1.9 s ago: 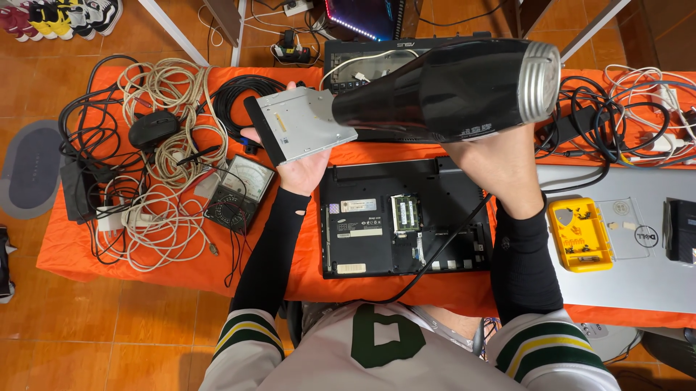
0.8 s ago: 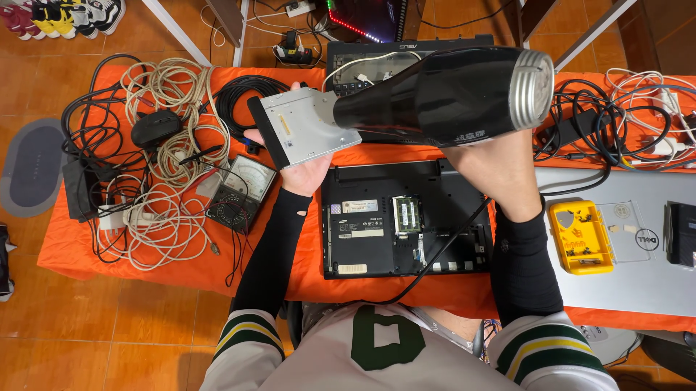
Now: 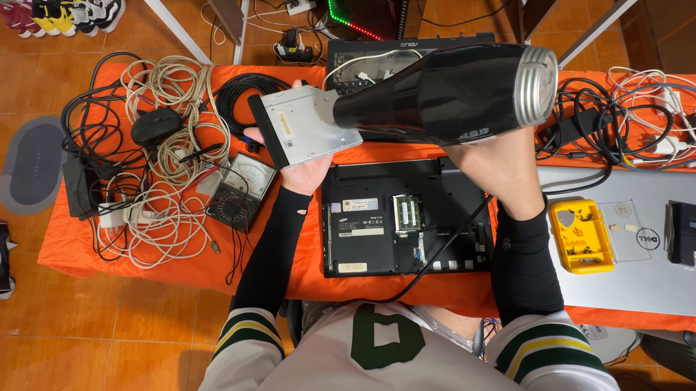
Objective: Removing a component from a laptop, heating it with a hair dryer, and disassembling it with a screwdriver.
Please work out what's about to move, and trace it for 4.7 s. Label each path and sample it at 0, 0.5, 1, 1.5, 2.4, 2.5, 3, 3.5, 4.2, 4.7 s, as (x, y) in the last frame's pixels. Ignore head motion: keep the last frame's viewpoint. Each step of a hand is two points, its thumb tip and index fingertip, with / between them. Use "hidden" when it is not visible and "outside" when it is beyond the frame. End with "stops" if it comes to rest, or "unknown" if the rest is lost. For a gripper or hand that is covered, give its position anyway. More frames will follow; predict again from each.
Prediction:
black hair dryer: (456, 96) (455, 97) (454, 101) (448, 100) (454, 95) (453, 95) (454, 85) (459, 81) (452, 89) (445, 91)
silver laptop optical drive: (303, 126) (303, 128) (316, 136) (321, 138) (298, 105) (301, 102) (315, 94) (334, 110) (326, 109) (312, 100)
left hand: (244, 132)/(300, 83) (245, 134)/(301, 85) (263, 131)/(309, 86) (273, 129)/(326, 89) (283, 113)/(303, 110) (288, 112)/(298, 102) (313, 117)/(318, 98) (320, 131)/(343, 104) (260, 121)/(331, 91) (261, 114)/(311, 84)
right hand: (441, 132)/(440, 107) (440, 138)/(436, 116) (440, 138)/(435, 114) (439, 134)/(433, 115) (441, 132)/(438, 104) (440, 131)/(437, 106) (432, 120)/(447, 93) (436, 111)/(449, 87) (428, 122)/(442, 89) (429, 129)/(437, 98)

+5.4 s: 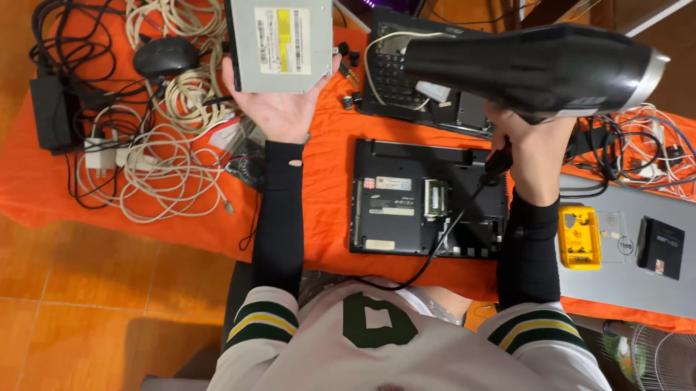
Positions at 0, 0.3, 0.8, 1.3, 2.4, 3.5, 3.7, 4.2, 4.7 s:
black hair dryer: (538, 72) (446, 36) (326, 29) (374, 26) (317, 53) stops
silver laptop optical drive: (281, 40) (270, 46) (239, 41) (263, 29) (406, 82) (385, 94) (386, 94) (390, 101) (395, 102)
yellow and red screwdriver: hidden hidden (519, 226) (519, 226) (539, 218) (620, 127) (597, 134) (555, 122) (538, 117)
left hand: (222, 65)/(265, 18) (215, 70)/(252, 22) (193, 76)/(226, 31) (221, 71)/(255, 34) (372, 96)/(402, 71) (388, 133)/(396, 102) (388, 135)/(393, 105) (397, 139)/(396, 117) (400, 143)/(400, 119)
right hand: (490, 109)/(499, 106) (425, 75)/(434, 73) (319, 62)/(321, 64) (367, 73)/(373, 52) (551, 222)/(559, 230) (672, 122)/(658, 104) (659, 119)/(643, 102) (602, 120)/(593, 105) (583, 114)/(572, 100)

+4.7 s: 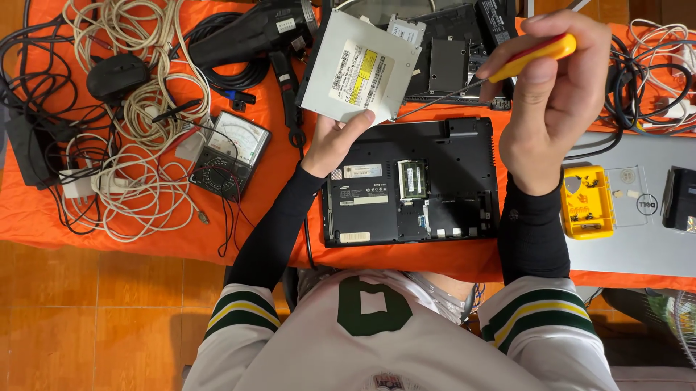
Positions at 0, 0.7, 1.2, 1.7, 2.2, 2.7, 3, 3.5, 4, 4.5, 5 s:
yellow and red screwdriver: (520, 64) (516, 68) (516, 70) (514, 72) (514, 73) (470, 88) (464, 90) (454, 91) (448, 89) (446, 94) (440, 103)
left hand: (367, 117)/(367, 89) (368, 118)/(368, 89) (370, 118)/(371, 90) (369, 118)/(370, 91) (369, 118)/(371, 92) (366, 112)/(368, 98) (362, 101)/(367, 90) (364, 99)/(371, 86) (359, 95)/(370, 77) (365, 102)/(374, 82) (366, 104)/(375, 81)
right hand: (542, 63)/(534, 44) (535, 69)/(531, 48) (531, 73)/(527, 49) (531, 74)/(527, 53) (528, 75)/(527, 54) (470, 94)/(480, 72) (449, 88)/(470, 77) (441, 100)/(443, 64) (438, 98)/(447, 57) (437, 104)/(441, 68) (422, 118)/(435, 85)

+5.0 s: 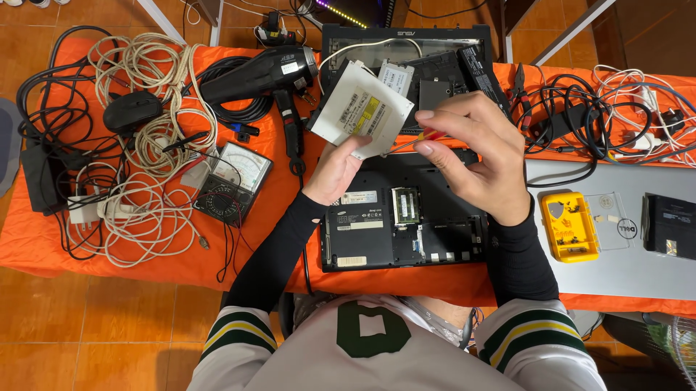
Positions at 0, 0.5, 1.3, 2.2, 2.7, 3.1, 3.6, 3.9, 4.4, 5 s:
right hand: (415, 145)/(425, 117) (416, 145)/(424, 123) (417, 146)/(422, 119) (412, 158)/(420, 122) (415, 154)/(418, 125) (415, 153)/(420, 119) (412, 154)/(417, 120) (421, 147)/(423, 115) (416, 150)/(418, 124) (407, 162)/(413, 134)

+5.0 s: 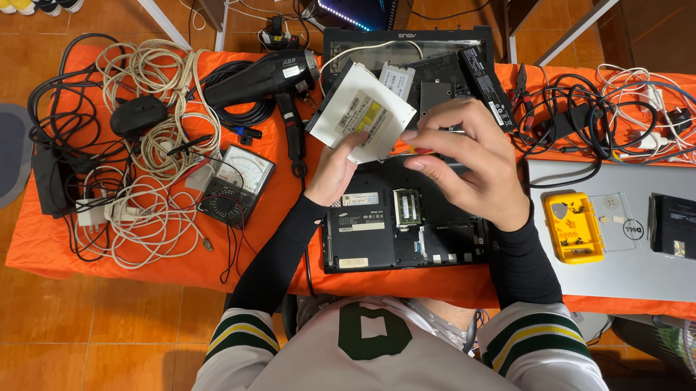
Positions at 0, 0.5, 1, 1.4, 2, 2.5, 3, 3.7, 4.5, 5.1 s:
left hand: (358, 139)/(367, 127) (360, 138)/(366, 124) (359, 137)/(366, 123) (358, 137)/(367, 125) (360, 139)/(368, 124) (359, 137)/(364, 123) (352, 126)/(362, 113) (340, 122)/(355, 107) stops
right hand: (405, 164)/(410, 136) (409, 160)/(411, 142) (408, 160)/(410, 134) (410, 159)/(410, 132) (412, 159)/(409, 136) (414, 155)/(415, 140) (417, 152)/(415, 133) (408, 162)/(411, 132) (413, 157)/(412, 131) (412, 157)/(413, 127)

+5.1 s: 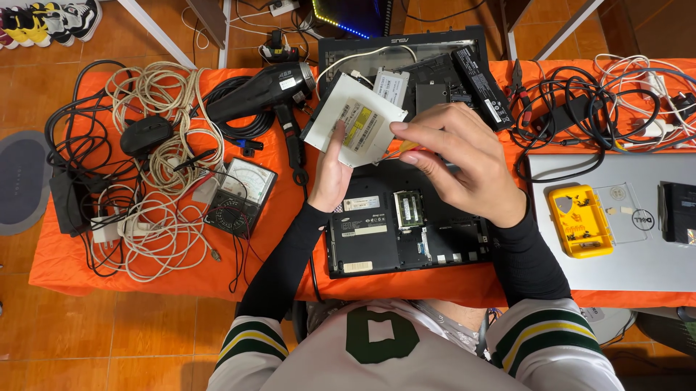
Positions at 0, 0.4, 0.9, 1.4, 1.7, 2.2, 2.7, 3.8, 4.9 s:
right hand: (400, 158)/(398, 128) (398, 164)/(394, 138) (400, 158)/(394, 133) (397, 162)/(393, 141) (396, 168)/(391, 137) (397, 162)/(394, 134) (405, 154)/(399, 131) (398, 165)/(396, 139) (399, 162)/(398, 128)

